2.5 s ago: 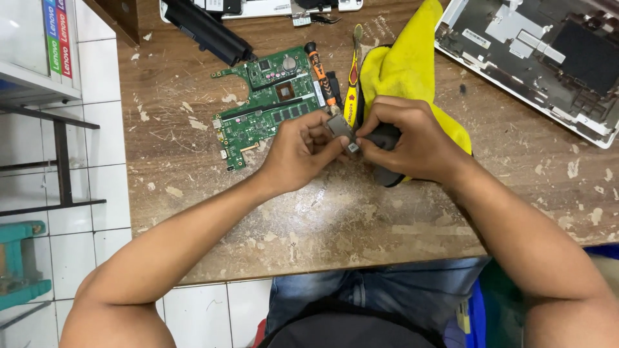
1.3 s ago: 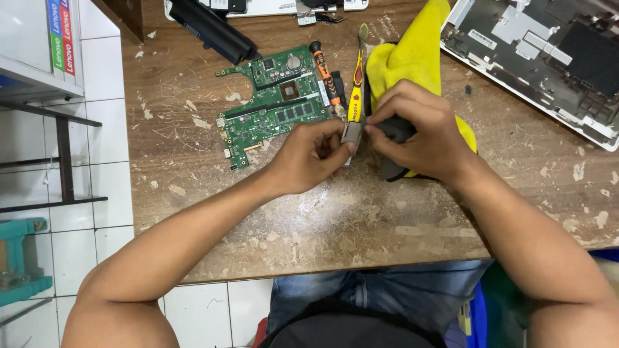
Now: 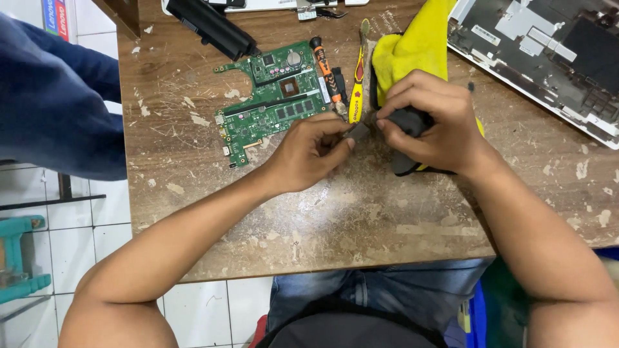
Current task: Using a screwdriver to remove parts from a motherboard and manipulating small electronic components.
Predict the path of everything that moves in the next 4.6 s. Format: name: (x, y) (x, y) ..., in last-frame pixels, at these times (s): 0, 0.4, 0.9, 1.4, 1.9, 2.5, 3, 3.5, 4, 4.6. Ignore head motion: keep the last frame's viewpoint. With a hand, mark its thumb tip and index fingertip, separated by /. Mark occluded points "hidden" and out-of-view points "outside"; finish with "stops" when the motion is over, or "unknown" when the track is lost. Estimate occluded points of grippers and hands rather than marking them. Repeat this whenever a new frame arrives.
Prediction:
small gray rectangular component: (350, 138) (340, 144) (341, 132) (343, 123) (344, 123) (345, 127) (340, 118) (345, 127) (351, 131) (354, 134)
left hand: (346, 140)/(358, 138) (354, 145)/(360, 138) (355, 138)/(361, 128) (346, 131)/(346, 134) (345, 127)/(347, 130) (347, 132)/(349, 135) (338, 122)/(344, 121) (353, 135)/(346, 136) (351, 140)/(352, 140) (352, 142)/(349, 146)
right hand: (375, 117)/(377, 119) (357, 135)/(357, 135) (373, 117)/(374, 115) (371, 117)/(367, 119) (366, 120)/(367, 120) (366, 133)/(367, 123) (376, 136)/(377, 128) (375, 113)/(377, 106) (365, 131)/(359, 125) (363, 134)/(382, 139)

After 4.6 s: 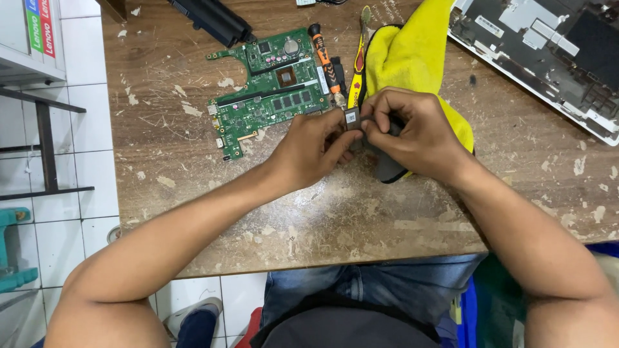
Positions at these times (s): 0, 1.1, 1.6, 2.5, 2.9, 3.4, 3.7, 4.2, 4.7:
small gray rectangular component: (354, 127) (353, 124) (354, 125) (349, 127) (350, 119) (348, 124) (352, 129) (357, 135) (359, 142)
left hand: (352, 135)/(349, 139) (358, 140)/(359, 120) (356, 134)/(354, 128) (355, 132)/(353, 132) (351, 123)/(350, 124) (352, 124)/(350, 127) (358, 136)/(357, 129) (354, 140)/(357, 135) (358, 146)/(361, 139)
right hand: (363, 127)/(383, 133) (384, 107)/(391, 98) (385, 114)/(383, 105) (366, 125)/(365, 121) (379, 118)/(379, 111) (380, 123)/(380, 115) (373, 129)/(374, 116) (367, 128)/(371, 117) (385, 98)/(394, 91)

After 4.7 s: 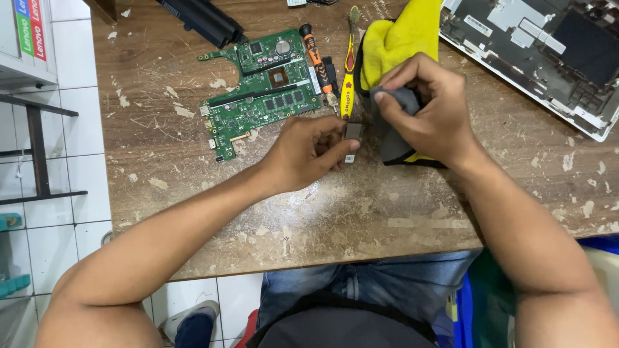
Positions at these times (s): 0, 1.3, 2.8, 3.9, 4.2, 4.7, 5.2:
small gray rectangular component: (352, 141) (349, 127) (348, 122) (346, 121) (346, 122) (347, 126) (348, 131)
left hand: (350, 145)/(353, 139) (348, 135)/(345, 134) (350, 135)/(353, 122) (348, 133)/(346, 125) (347, 133)/(345, 127) (346, 135)/(346, 129) (347, 141)/(343, 139)
right hand: (377, 97)/(385, 90) (363, 133)/(360, 117) (379, 108)/(379, 101) (360, 120)/(370, 115) (355, 115)/(366, 105) (354, 118)/(354, 114) (356, 116)/(359, 114)

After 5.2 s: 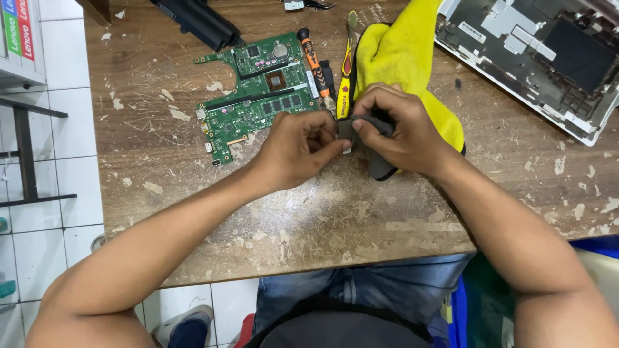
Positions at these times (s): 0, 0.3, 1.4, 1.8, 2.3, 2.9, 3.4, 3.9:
small gray rectangular component: (345, 135) (346, 133) (341, 127) (336, 118) (337, 122) (332, 117) stops
left hand: (344, 146)/(340, 143) (344, 143)/(339, 142) (342, 137)/(333, 136) (342, 127)/(332, 127) (341, 131)/(332, 129) (339, 127)/(334, 117) (335, 123)/(329, 107) (332, 123)/(326, 108)
right hand: (353, 121)/(356, 119) (359, 111)/(362, 108) (351, 128)/(355, 123) (356, 136)/(359, 130) (366, 113)/(368, 105) (365, 105)/(353, 105) (358, 125)/(358, 110) (362, 109)/(364, 106)

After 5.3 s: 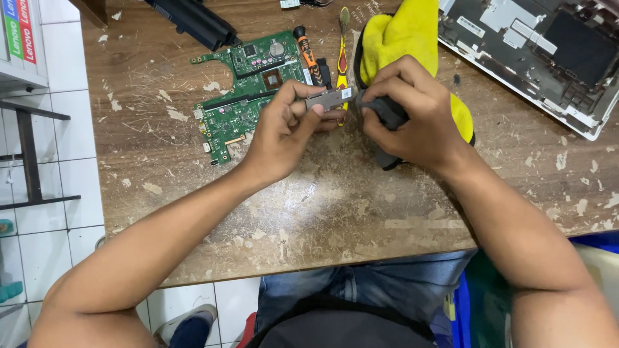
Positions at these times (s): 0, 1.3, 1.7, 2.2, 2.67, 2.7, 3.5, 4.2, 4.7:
small gray rectangular component: (330, 100) (341, 125) (339, 123) (340, 123) (343, 127) (345, 129) (335, 111) (328, 118) (330, 123)
yellow and gray cloth: (408, 68) (402, 69) (398, 79) (393, 79) (393, 78) (394, 77) (400, 74) (398, 78) (395, 76)
left hand: (320, 110)/(325, 98) (347, 162)/(343, 92) (346, 164)/(340, 91) (350, 160)/(340, 92) (349, 164)/(344, 97) (350, 167)/(346, 99) (335, 128)/(340, 91) (330, 122)/(340, 129) (337, 125)/(337, 138)
right hand: (368, 106)/(366, 98) (358, 109)/(357, 105) (345, 134)/(345, 132) (348, 124)/(345, 123) (351, 121)/(347, 119) (352, 115)/(347, 114) (355, 112)/(358, 103) (348, 122)/(346, 118) (346, 120)/(346, 114)

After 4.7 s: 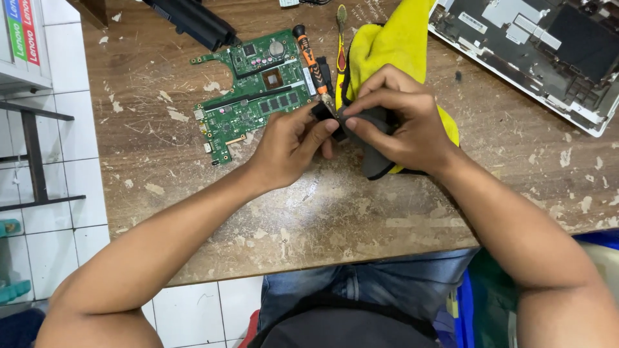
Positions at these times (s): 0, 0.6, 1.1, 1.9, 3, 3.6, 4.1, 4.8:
left hand: (337, 124)/(337, 137) (341, 128)/(341, 144) (338, 126)/(331, 143) (338, 125)/(339, 143) (339, 126)/(339, 138) (342, 129)/(342, 144) (325, 116)/(336, 133) (343, 134)/(335, 129)
right hand: (346, 119)/(345, 113) (344, 123)/(341, 124) (366, 99)/(366, 105) (345, 129)/(340, 125) (346, 128)/(347, 123) (349, 133)/(346, 131) (352, 120)/(350, 114) (355, 112)/(348, 106)

